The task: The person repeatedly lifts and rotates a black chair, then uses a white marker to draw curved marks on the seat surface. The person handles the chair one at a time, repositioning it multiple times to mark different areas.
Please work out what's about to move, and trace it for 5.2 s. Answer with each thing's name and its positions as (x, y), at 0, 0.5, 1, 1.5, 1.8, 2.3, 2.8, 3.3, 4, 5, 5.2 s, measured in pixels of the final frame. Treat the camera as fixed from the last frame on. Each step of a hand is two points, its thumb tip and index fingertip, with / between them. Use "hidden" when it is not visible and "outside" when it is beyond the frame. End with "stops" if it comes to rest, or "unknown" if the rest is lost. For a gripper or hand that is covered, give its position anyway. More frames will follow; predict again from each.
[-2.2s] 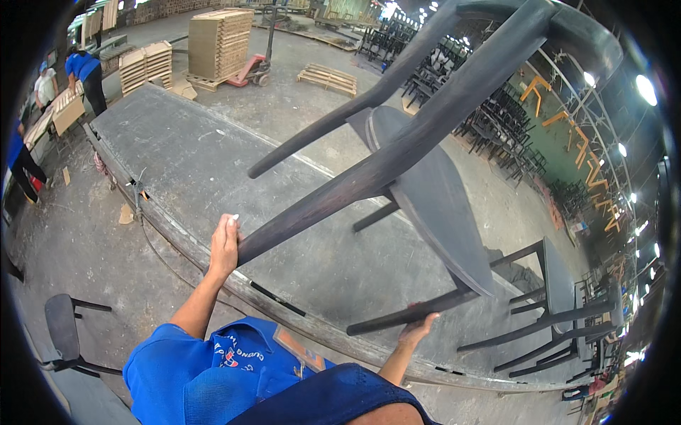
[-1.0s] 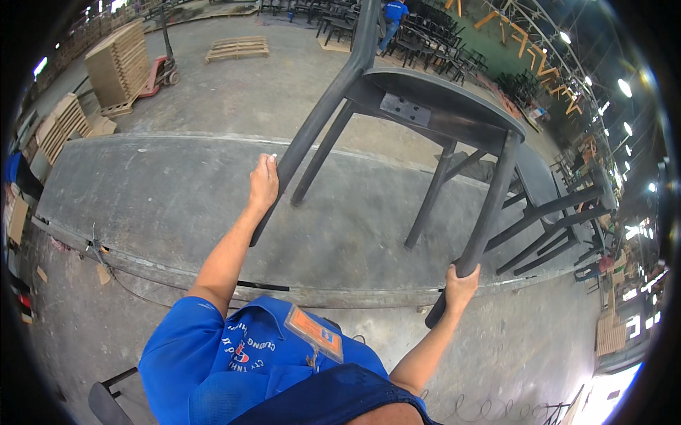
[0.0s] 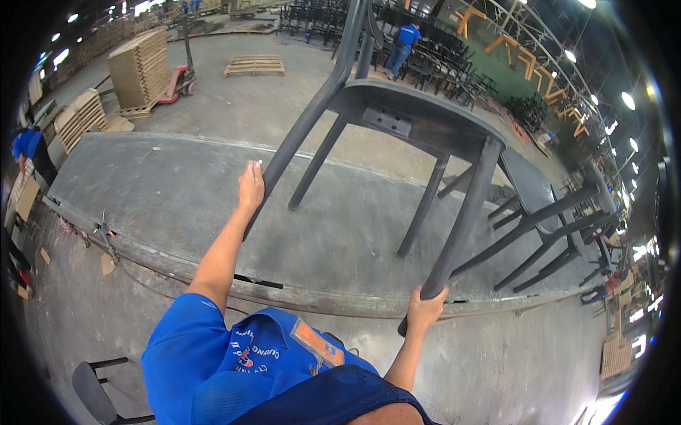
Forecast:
black wooden chair: (413, 122) (401, 148) (401, 151) (398, 147) (399, 146) (399, 129) (391, 112) (390, 108) (392, 120) (386, 118) (379, 123)
small white chalk marker: (260, 163) (247, 168) (258, 118) (275, 61) (289, 25) (257, 151) (268, 136) (271, 130) (260, 138) (315, 291) (362, 291)
left hand: (257, 163)/(257, 167) (248, 168)/(248, 163) outside outside (288, 34)/(282, 20) (258, 153)/(254, 153) (270, 138)/(265, 139) (273, 132)/(269, 133) (262, 142)/(257, 140) (300, 290)/(310, 295) (354, 291)/(363, 297)
right hand: (419, 289)/(442, 284) (437, 251)/(469, 241) (432, 265)/(462, 257) (434, 263)/(461, 257) (435, 255)/(464, 248) (444, 182)/(483, 161) (362, 109)/(346, 76) (459, 180)/(491, 167) (400, 306)/(407, 301) (363, 331)/(367, 330) (350, 339)/(353, 334)

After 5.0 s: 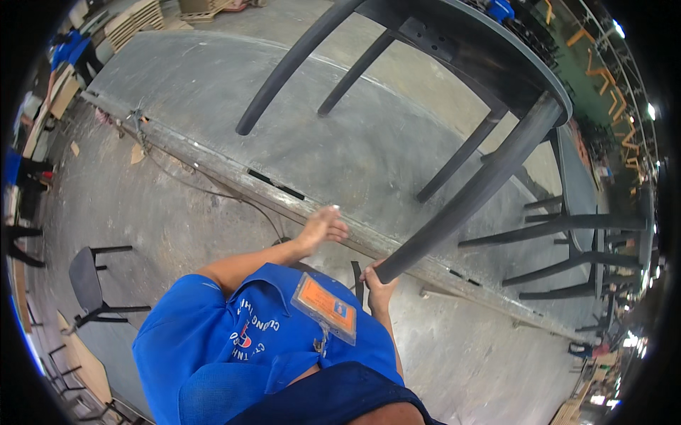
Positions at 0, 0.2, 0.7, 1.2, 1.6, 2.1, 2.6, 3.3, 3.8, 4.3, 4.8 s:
black wooden chair: (463, 51) (454, 53) (411, 74) (398, 71) (386, 67) (359, 82) (398, 51) (443, 19) (438, 36) (456, 5) outside
small white chalk marker: (335, 207) (383, 222) (308, 238) hidden hidden hidden hidden (269, 55) (294, 16) (298, 68) (270, 112)
left hand: (319, 202)/(328, 211) (375, 218)/(383, 229) (302, 239)/(314, 248) (283, 233)/(299, 243) (265, 234)/(282, 239) (251, 235)/(265, 239) (251, 186)/(267, 197) (265, 55)/(274, 58) (292, 15)/(292, 22) (295, 71)/(287, 71) (270, 113)/(263, 116)
right hand: (368, 266)/(373, 266) (352, 270)/(358, 266) (360, 284)/(356, 263) outside outside (487, 182)/(474, 167) (482, 184)/(465, 179) (496, 144)/(506, 150) (492, 125)/(513, 121) (486, 122)/(520, 112) (467, 150)/(508, 137)

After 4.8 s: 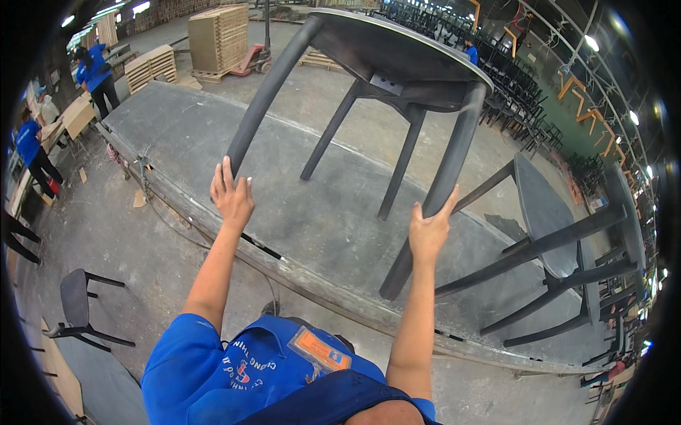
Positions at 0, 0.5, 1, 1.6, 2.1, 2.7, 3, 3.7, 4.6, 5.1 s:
black wooden chair: (399, 66) (391, 64) (389, 64) (392, 58) (385, 56) (374, 84) (365, 83) (357, 80) (370, 98) (320, 79)
small white chalk marker: (249, 180) hidden hidden hidden hidden (251, 160) (255, 155) (253, 157) (230, 213) (276, 243)
left hand: (248, 181)/(243, 183) (299, 136)/(294, 132) (316, 82)/(316, 73) (279, 92)/(275, 85) (252, 151)/(245, 150) (251, 161)/(244, 159) (254, 158)/(247, 156) (251, 158)/(245, 158) (234, 215)/(235, 209) (267, 241)/(280, 252)
right hand: (419, 208)/(460, 188) (404, 224)/(447, 204) (402, 222)/(443, 203) (405, 209)/(444, 190) (419, 184)/(450, 173) (384, 275)/(393, 267) (409, 251)/(426, 252) (424, 208)/(433, 211) (354, 271)/(360, 265) (247, 304)/(253, 293)

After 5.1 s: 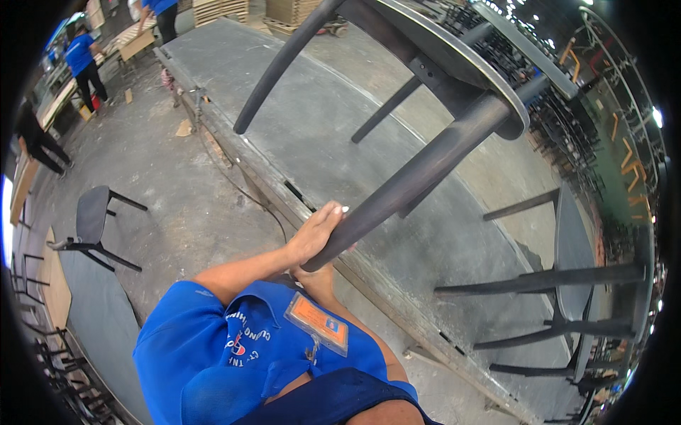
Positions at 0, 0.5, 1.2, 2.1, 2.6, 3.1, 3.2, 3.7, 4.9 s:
black wooden chair: (431, 64) (373, 63) (422, 81) (443, 63) (437, 53) (433, 53) (429, 51) (426, 50) (415, 52)
small white chalk marker: (344, 209) (235, 178) (255, 115) (303, 62) (297, 67) (287, 69) (287, 69) (297, 65) (270, 85)
left hand: (336, 204)/(345, 220) (228, 177)/(239, 188) (250, 111)/(256, 125) (302, 61)/(301, 68) (298, 68)/(297, 69) (286, 70)/(286, 72) (284, 69)/(285, 71) (295, 66)/(297, 69) (267, 86)/(269, 86)
right hand: (289, 262)/(297, 252) (416, 187)/(432, 186) (487, 216)/(470, 221) (485, 176)/(492, 189) (480, 172)/(485, 186) (469, 165)/(485, 176) (473, 154)/(490, 166) (492, 132)/(513, 142) (438, 135)/(452, 110)

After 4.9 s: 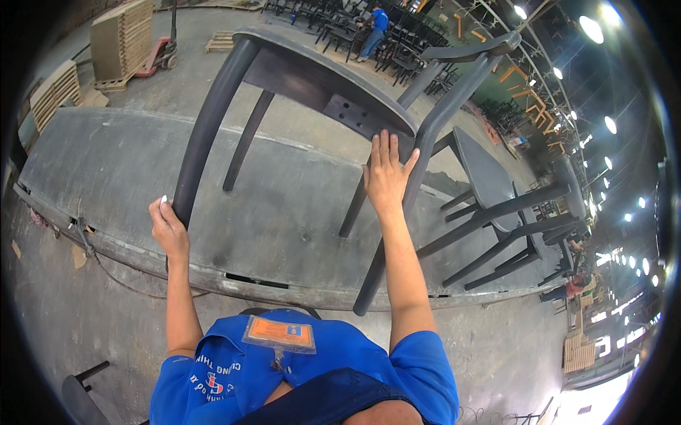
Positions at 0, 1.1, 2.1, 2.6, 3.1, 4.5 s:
black wooden chair: (325, 90) (335, 85) (328, 87) (321, 75) (316, 79) (308, 73)
small white chalk marker: (164, 199) (168, 160) (198, 175) (207, 181) hidden hidden
left hand: (163, 203)/(163, 199) (168, 165)/(166, 164) (199, 178)/(188, 178) (208, 185)/(198, 185) (225, 139)/(214, 136) (208, 130)/(200, 127)
right hand: (368, 167)/(378, 139) (380, 207)/(401, 199) (370, 215)/(395, 203) (377, 216)/(398, 205) (382, 223)/(401, 215) (84, 385)/(93, 378)

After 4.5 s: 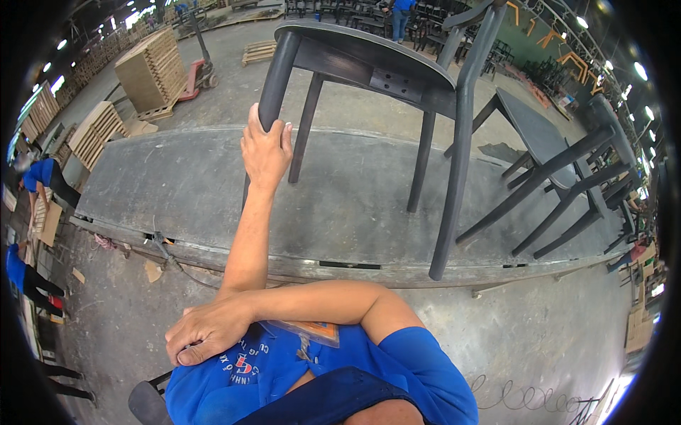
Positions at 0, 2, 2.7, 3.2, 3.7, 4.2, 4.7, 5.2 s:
black wooden chair: (367, 66) (376, 91) (377, 95) (381, 89) (353, 73) (328, 83) (335, 86) (337, 89)
left hand: (288, 127)/(280, 126) (274, 113)/(265, 111) (266, 116)/(258, 114) (279, 84)/(272, 84) (259, 124)/(252, 125) (287, 180)/(284, 176) (270, 166)/(271, 159) (263, 201)/(262, 195)
right hand: (183, 367)/(189, 363) (428, 255)/(425, 247) (432, 228)/(425, 223) (432, 207)/(430, 207) (416, 237)/(421, 241) (406, 256)/(416, 252) (404, 254)/(415, 250) (406, 241)/(417, 240)

